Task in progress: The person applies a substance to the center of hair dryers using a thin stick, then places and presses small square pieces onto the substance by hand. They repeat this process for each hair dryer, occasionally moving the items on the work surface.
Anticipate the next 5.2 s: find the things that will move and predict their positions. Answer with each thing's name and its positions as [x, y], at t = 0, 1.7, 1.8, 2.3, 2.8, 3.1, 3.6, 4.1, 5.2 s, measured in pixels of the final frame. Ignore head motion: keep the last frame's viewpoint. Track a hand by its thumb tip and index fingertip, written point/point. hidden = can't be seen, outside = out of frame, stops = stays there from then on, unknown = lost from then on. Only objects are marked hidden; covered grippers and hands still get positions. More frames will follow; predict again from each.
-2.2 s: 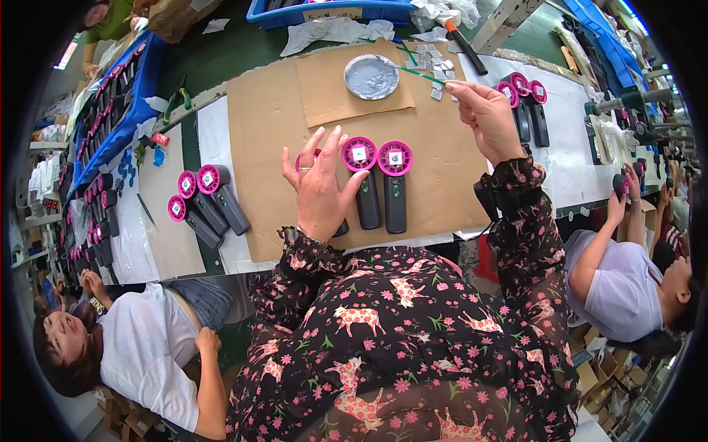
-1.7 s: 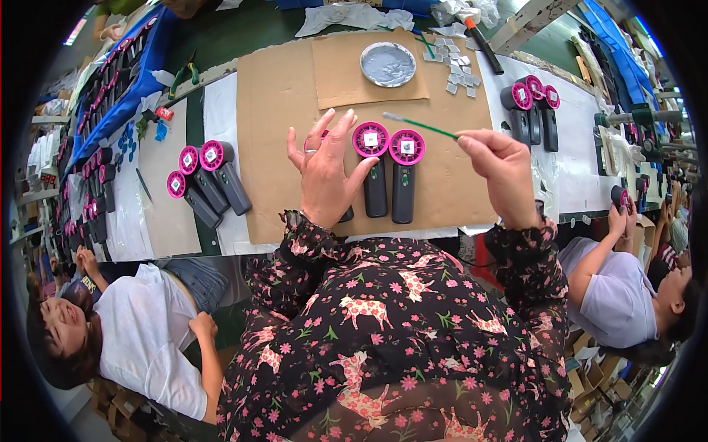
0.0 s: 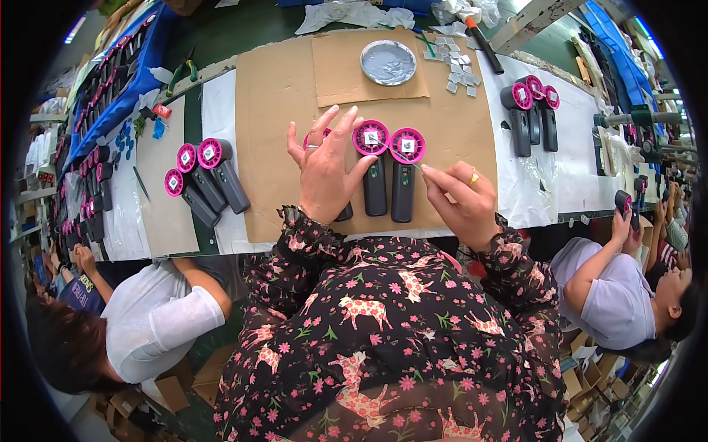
thin green applicator stick: [400, 156] [420, 74] [420, 74] [421, 65] [426, 65] [419, 85] [358, 152] [358, 155] [419, 80]
black and pink hair dryer: hidden [338, 155] [338, 155] [344, 153] [341, 157] [326, 166] [318, 169] hidden [332, 163]
right hand: [431, 180]/[425, 167] [442, 79]/[441, 80] [442, 79]/[441, 81] [443, 78]/[440, 80] [457, 83]/[450, 83] [453, 103]/[445, 95] [402, 179]/[383, 166] [400, 190]/[379, 174] [447, 106]/[444, 91]

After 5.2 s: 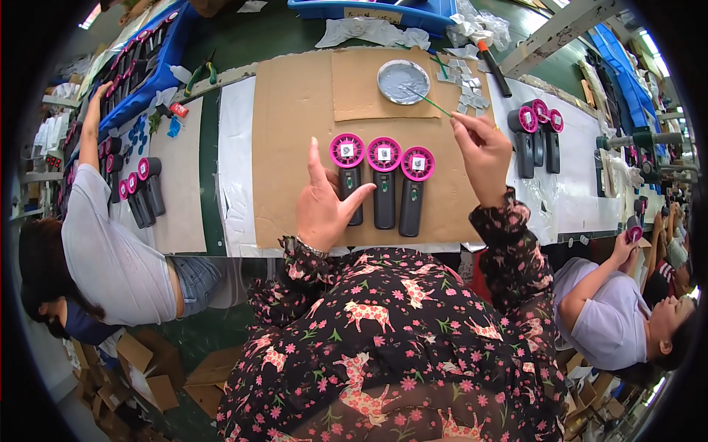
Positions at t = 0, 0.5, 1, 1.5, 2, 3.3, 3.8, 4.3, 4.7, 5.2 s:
thin green applicator stick: [429, 101] [431, 115] stops
black and pink hair dryer: [350, 173] [271, 161] [205, 169] stops
black and pink hair dryer: [384, 179] [384, 179] [384, 179] [371, 173] [366, 168] [232, 163] [226, 173] stops
black and pink hair dryer: [414, 188] [414, 188] [414, 188] [397, 183] [394, 182] [248, 154] [249, 162] stops
black and pink hair dryer: [523, 137] [523, 137] [523, 137] [523, 137] [523, 137] [519, 131] [514, 142] [393, 201] [377, 202] [380, 203]
black and pink hair dryer: [538, 129] [538, 129] [538, 129] [538, 129] [538, 129] [539, 135] [532, 146] [416, 182] [401, 182] [399, 183]
left hand: [368, 188]/[311, 142] [286, 167]/[232, 147] [287, 166]/[257, 154] [401, 207]/[378, 175] [389, 200]/[372, 177] [251, 167]/[227, 159] [288, 168]/[272, 155] [376, 190]/[367, 154] [375, 188]/[362, 149] [391, 179]/[375, 138]
right hand: [455, 126]/[452, 112] [467, 131]/[464, 122] [460, 201]/[458, 193] [422, 201]/[412, 196] [419, 202]/[411, 197] [502, 139]/[522, 133] [496, 146]/[514, 141] [392, 218]/[402, 193] [381, 217]/[391, 190] [532, 144]/[544, 145]

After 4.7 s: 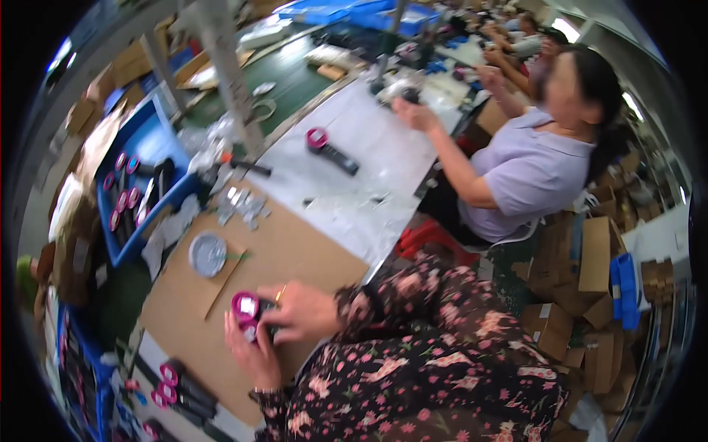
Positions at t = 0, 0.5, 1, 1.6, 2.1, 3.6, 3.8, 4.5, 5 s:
thin green applicator stick: [230, 256] [230, 256] [230, 256] [230, 256] [225, 247] [219, 231] [234, 234] [216, 226] [228, 227]
black and pink hair dryer: [269, 333] [271, 331] [264, 329] [234, 356] [226, 355] stops
black and pink hair dryer: [265, 308] [266, 309] [269, 306] [239, 336] stops
black and pink hair dryer: [331, 150] [333, 150] [293, 257] [260, 312] stops
left hand: [262, 324]/[230, 311] [264, 309]/[227, 299] [265, 304]/[235, 286] [239, 325]/[207, 304] [255, 306]/[234, 290] [260, 311]/[256, 302] [260, 313]/[256, 302] [258, 313]/[252, 305] [257, 318]/[252, 305]
right hand: [279, 339]/[266, 318] [331, 160]/[340, 147] [310, 268]/[304, 246] [263, 274]/[256, 253] [241, 243]/[239, 233] [237, 220]/[237, 224] [247, 222]/[249, 220] [239, 218]/[239, 220] [248, 214]/[249, 218]

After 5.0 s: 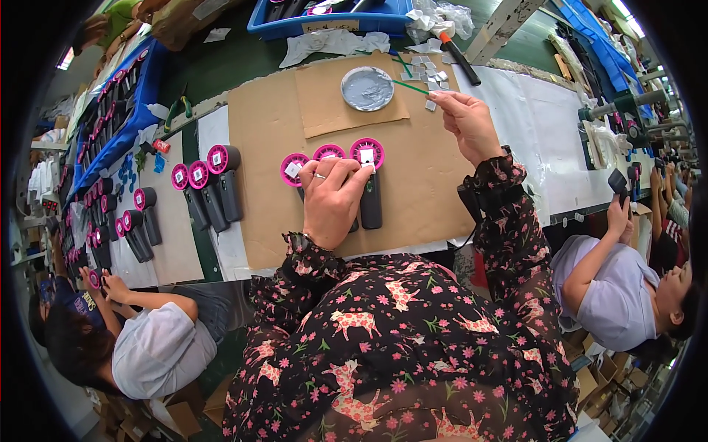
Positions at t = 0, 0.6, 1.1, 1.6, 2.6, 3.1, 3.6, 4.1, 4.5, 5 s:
thin green applicator stick: [407, 85] [415, 111] [394, 161] [385, 166] [395, 172] [396, 177] [418, 135] [439, 94] [422, 94] [416, 94]
left hand: [362, 181]/[370, 167] [363, 182]/[369, 169] [362, 181]/[365, 170] [364, 179]/[365, 171] [363, 175]/[361, 169] [363, 175]/[361, 168] [359, 170]/[345, 157] [355, 157]/[342, 141] [346, 168]/[332, 145] [351, 170]/[353, 159]
right hand: [433, 94]/[427, 96] [454, 125]/[443, 125] [423, 178]/[421, 167] [419, 192]/[405, 176] [423, 186]/[418, 177] [434, 197]/[417, 188] [451, 150]/[444, 146] [463, 102]/[452, 96] [449, 103]/[445, 98] [436, 98]/[436, 98]

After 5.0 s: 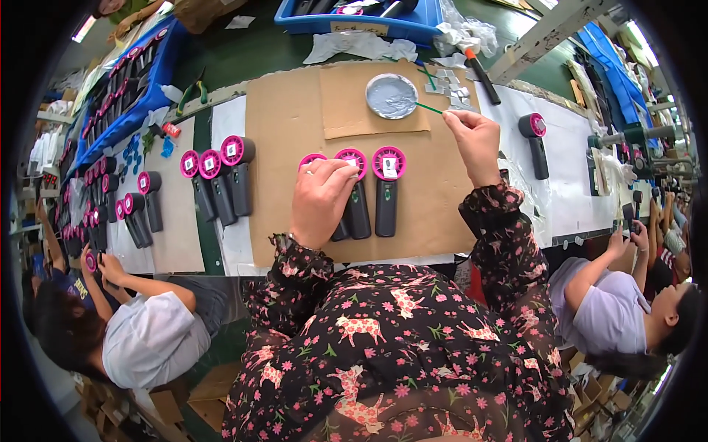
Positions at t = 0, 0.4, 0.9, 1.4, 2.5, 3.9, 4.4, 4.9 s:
thin green applicator stick: [426, 107] [420, 104] [414, 105] [425, 102] [374, 170] [373, 184] [404, 140] [425, 109]
left hand: [354, 179]/[356, 168] [351, 179]/[355, 167] [352, 184]/[356, 171] [350, 185]/[356, 170] [348, 185]/[348, 175] [345, 180]/[340, 175] [336, 181]/[325, 169] [318, 177]/[315, 168]
right hand: [445, 112]/[445, 113] [437, 109]/[437, 111] [433, 108]/[431, 110] [446, 110]/[442, 112] [410, 184]/[404, 176] [414, 202]/[397, 195] [429, 158]/[428, 150] [445, 116]/[445, 116]

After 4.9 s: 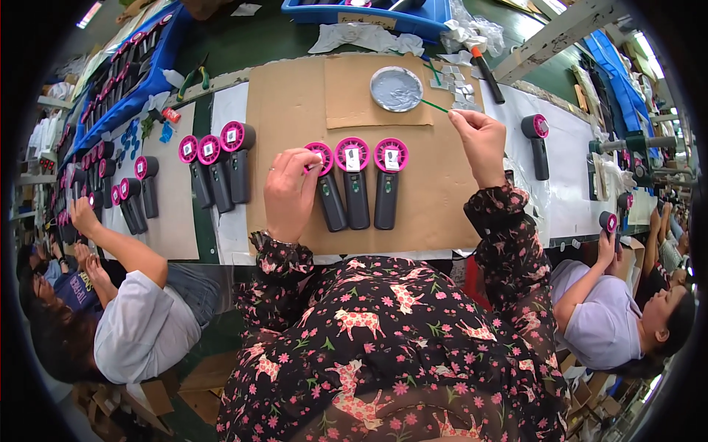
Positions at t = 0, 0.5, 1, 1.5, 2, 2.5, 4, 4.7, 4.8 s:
thin green applicator stick: [430, 104] [423, 101] [419, 99] [431, 91] [417, 92] [340, 164] [348, 166] [423, 118] [423, 118]
left hand: [318, 167]/[316, 158] [319, 173]/[320, 164] [321, 171]/[323, 161] [321, 171]/[325, 161] [321, 172]/[323, 161] [320, 173]/[320, 163] [318, 171]/[312, 167] [322, 172]/[312, 173] [325, 175]/[313, 176]
right hand: [450, 112]/[450, 112] [441, 107]/[441, 110] [445, 106]/[440, 109] [456, 103]/[450, 105] [450, 109]/[437, 108] [372, 185]/[362, 173] [382, 183]/[373, 171] [441, 118]/[440, 109] [459, 111]/[461, 103]

